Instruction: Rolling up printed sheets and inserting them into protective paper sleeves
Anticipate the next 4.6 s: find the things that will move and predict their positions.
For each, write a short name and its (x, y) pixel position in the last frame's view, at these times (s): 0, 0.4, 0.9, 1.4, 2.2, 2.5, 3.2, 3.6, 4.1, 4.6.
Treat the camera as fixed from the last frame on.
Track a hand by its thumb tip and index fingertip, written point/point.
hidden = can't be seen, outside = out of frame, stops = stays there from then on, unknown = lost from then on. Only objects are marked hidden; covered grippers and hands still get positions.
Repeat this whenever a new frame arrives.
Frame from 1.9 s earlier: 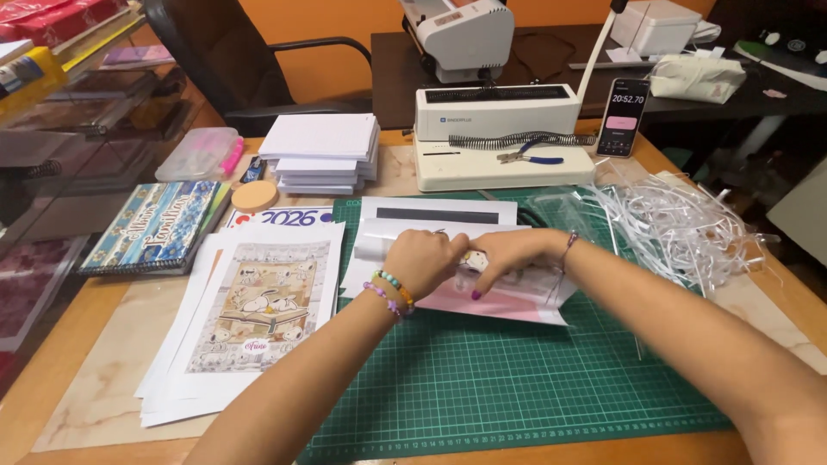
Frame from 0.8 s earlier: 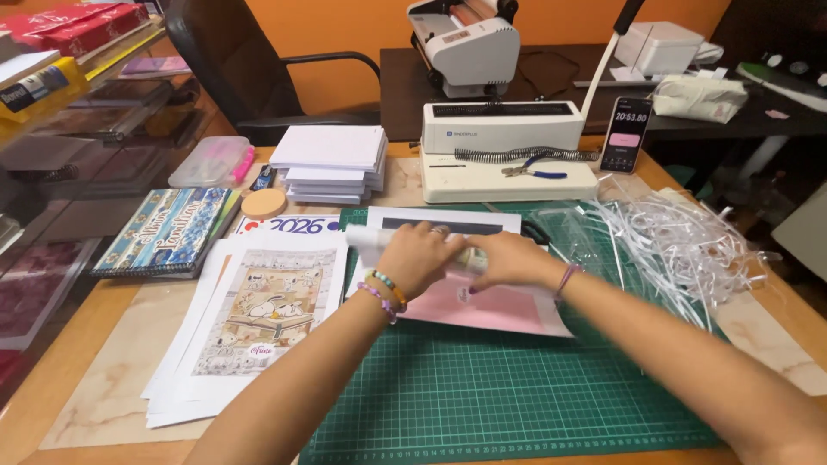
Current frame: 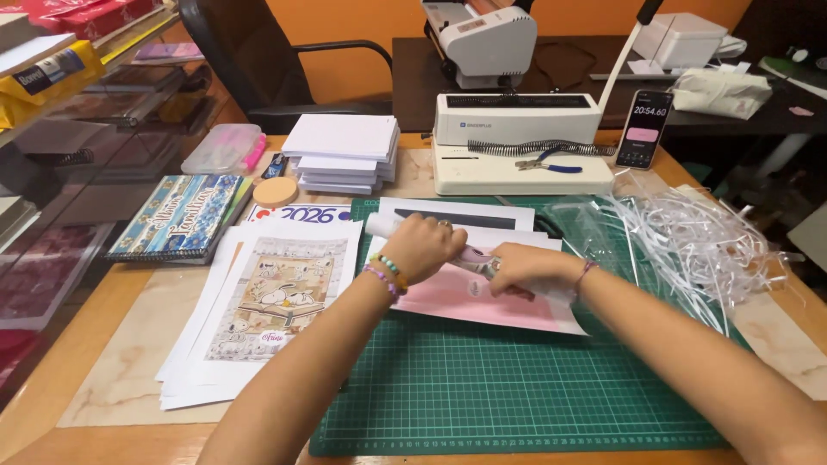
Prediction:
Snoopy photo collage print sheet: (470, 258) (467, 259) (473, 247) (475, 227) (508, 176) (475, 232) (294, 297) (283, 302) stops
plain pink sheet with small logo: (478, 287) (478, 287) (478, 287) (478, 287) (478, 287) (478, 287) (478, 287) (466, 273) (497, 235) (492, 185)
left hand: (446, 246)/(453, 243) (444, 253)/(453, 248) (436, 233)/(444, 231) (450, 237)/(443, 240) (476, 259)/(476, 212) (412, 203)/(405, 193) (301, 259)/(273, 219) (371, 257)/(363, 228) (456, 248)/(455, 250) (515, 275)/(519, 211)
right hand: (493, 296)/(486, 290) (495, 290)/(494, 286) (505, 279)/(501, 275) (499, 230)/(478, 198) (517, 203)/(521, 182) (503, 210)/(501, 181) (465, 308)/(457, 276) (474, 325)/(460, 308) (510, 220)/(514, 185) (536, 191)/(523, 202)

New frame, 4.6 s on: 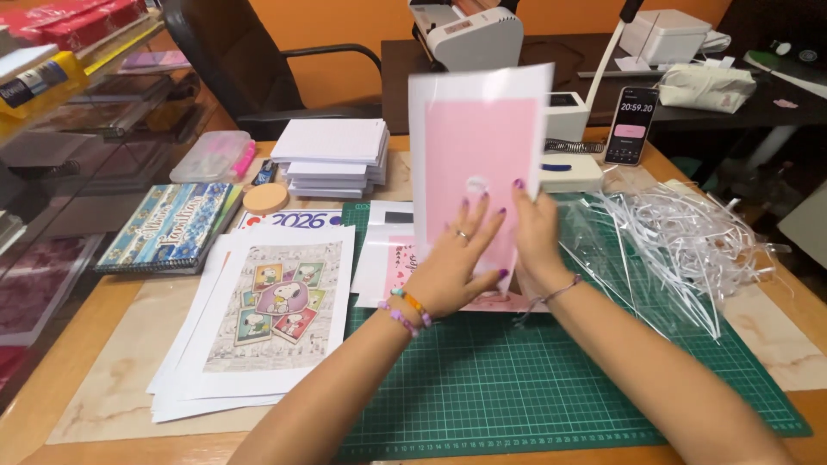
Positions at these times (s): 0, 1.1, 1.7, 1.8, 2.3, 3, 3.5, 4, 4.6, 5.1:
plain pink sheet with small logo: (476, 183) (454, 249) (463, 260) (464, 261) (465, 261) (471, 265) (475, 260) (465, 246) (471, 245) (461, 250)
left hand: (504, 272)/(505, 208) (428, 283)/(431, 280) (457, 274)/(466, 252) (457, 282)/(465, 248) (454, 288)/(464, 245) (439, 274)/(460, 250) (452, 257)/(465, 246) (458, 270)/(450, 242) (455, 266)/(463, 230) (462, 295)/(456, 255)
right hand: (522, 188)/(509, 200) (488, 295)/(485, 294) (494, 258)/(492, 261) (491, 257)/(489, 256) (483, 281)/(474, 260) (488, 299)/(461, 270) (495, 290)/(478, 273) (484, 263)/(471, 231) (474, 282)/(465, 237) (490, 260)/(462, 226)

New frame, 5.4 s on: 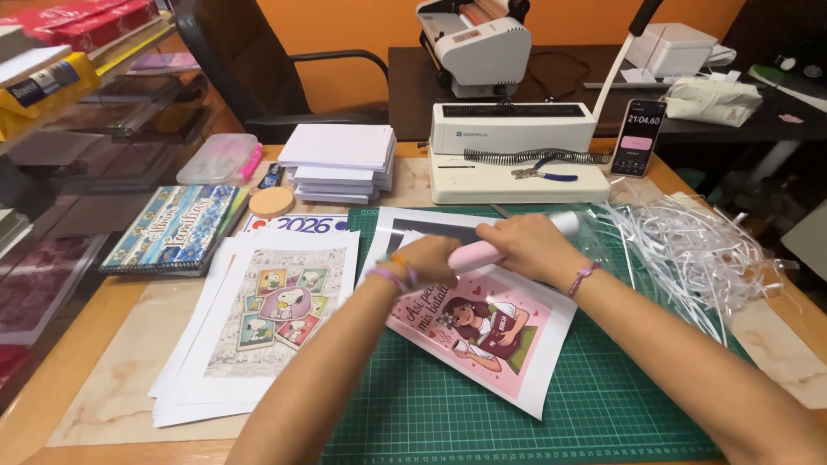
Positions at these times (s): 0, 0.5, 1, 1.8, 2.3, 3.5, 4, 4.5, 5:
plain pink sheet with small logo: (473, 254) (469, 256) (468, 255) (481, 240) (475, 247) (403, 266) (287, 305) (272, 306) (272, 306)
pink sheet with illustrated woman: (473, 322) (473, 322) (473, 322) (473, 322) (473, 322) (473, 322) (473, 322) (465, 315) (462, 266)
left hand: (459, 290)/(462, 267) (449, 294)/(456, 275) (458, 284)/(453, 280) (417, 196)/(426, 209) (450, 264)/(449, 243) (372, 229)/(363, 211) (249, 277)/(221, 251) (307, 271)/(297, 252) (439, 296)/(446, 290)
right hand: (498, 261)/(478, 234) (495, 250)/(488, 244) (494, 249)/(487, 242) (507, 246)/(501, 229) (493, 261)/(486, 243) (445, 243)/(424, 227) (407, 269)/(378, 250) (482, 271)/(480, 256) (465, 230)/(456, 204)

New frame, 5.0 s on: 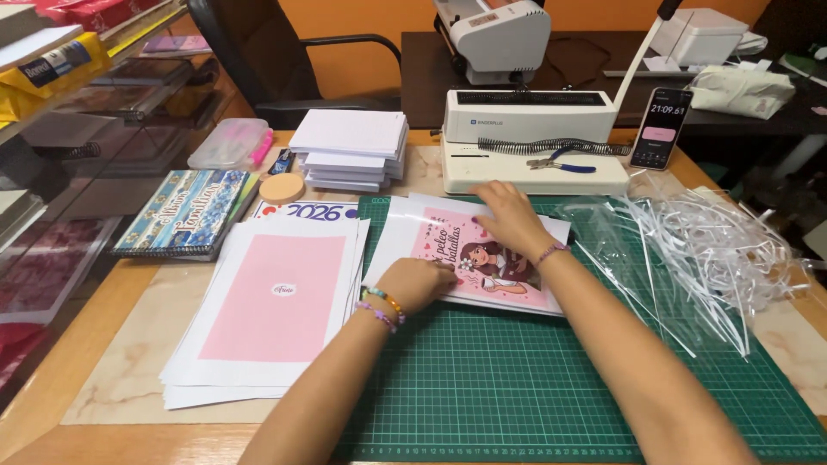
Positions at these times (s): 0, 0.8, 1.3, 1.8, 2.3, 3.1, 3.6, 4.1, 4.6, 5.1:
pink sheet with illustrated woman: (478, 258) (475, 205) (494, 196) (449, 193) (470, 215) (479, 217) (496, 264) (489, 263) (499, 264) (507, 255)
left hand: (450, 287)/(457, 282) (438, 255)/(450, 238) (498, 276)/(491, 231) (449, 252)/(496, 235) (462, 255)/(500, 240) (445, 255)/(455, 247) (471, 282)/(482, 243) (464, 287)/(463, 269) (463, 277)/(474, 255) (495, 293)/(482, 263)
right hand: (478, 221)/(470, 194) (497, 217)/(500, 206) (510, 219)/(497, 216) (497, 231)/(484, 195) (512, 220)/(494, 188) (494, 263)/(490, 230) (489, 247)/(483, 253) (499, 285)/(486, 265) (496, 289)/(484, 257) (515, 276)/(487, 249)

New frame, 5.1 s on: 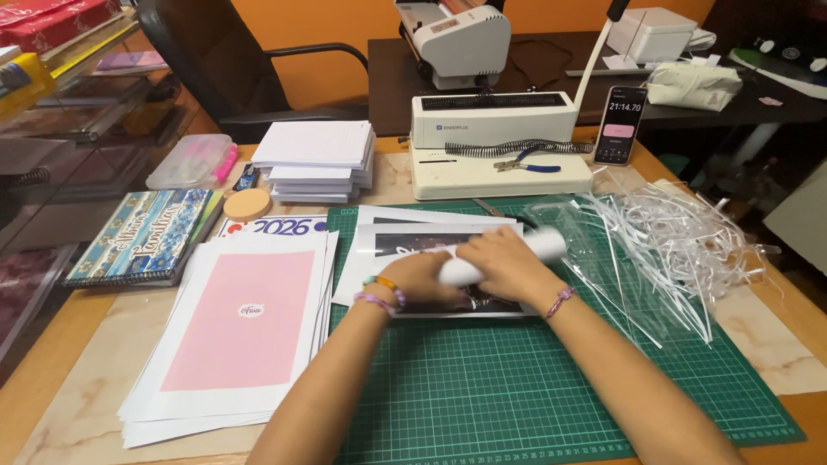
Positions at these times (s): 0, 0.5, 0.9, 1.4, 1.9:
pink sheet with illustrated woman: (470, 266) (439, 173) (454, 188) (438, 270) (445, 269)
left hand: (467, 301)/(454, 271) (458, 239)/(475, 216) (436, 233)/(484, 226) (413, 317)/(424, 310) (394, 264)/(398, 236)
right hand: (487, 282)/(459, 256) (458, 232)/(482, 177) (499, 217)/(481, 196) (490, 311)/(483, 310) (498, 277)/(503, 282)

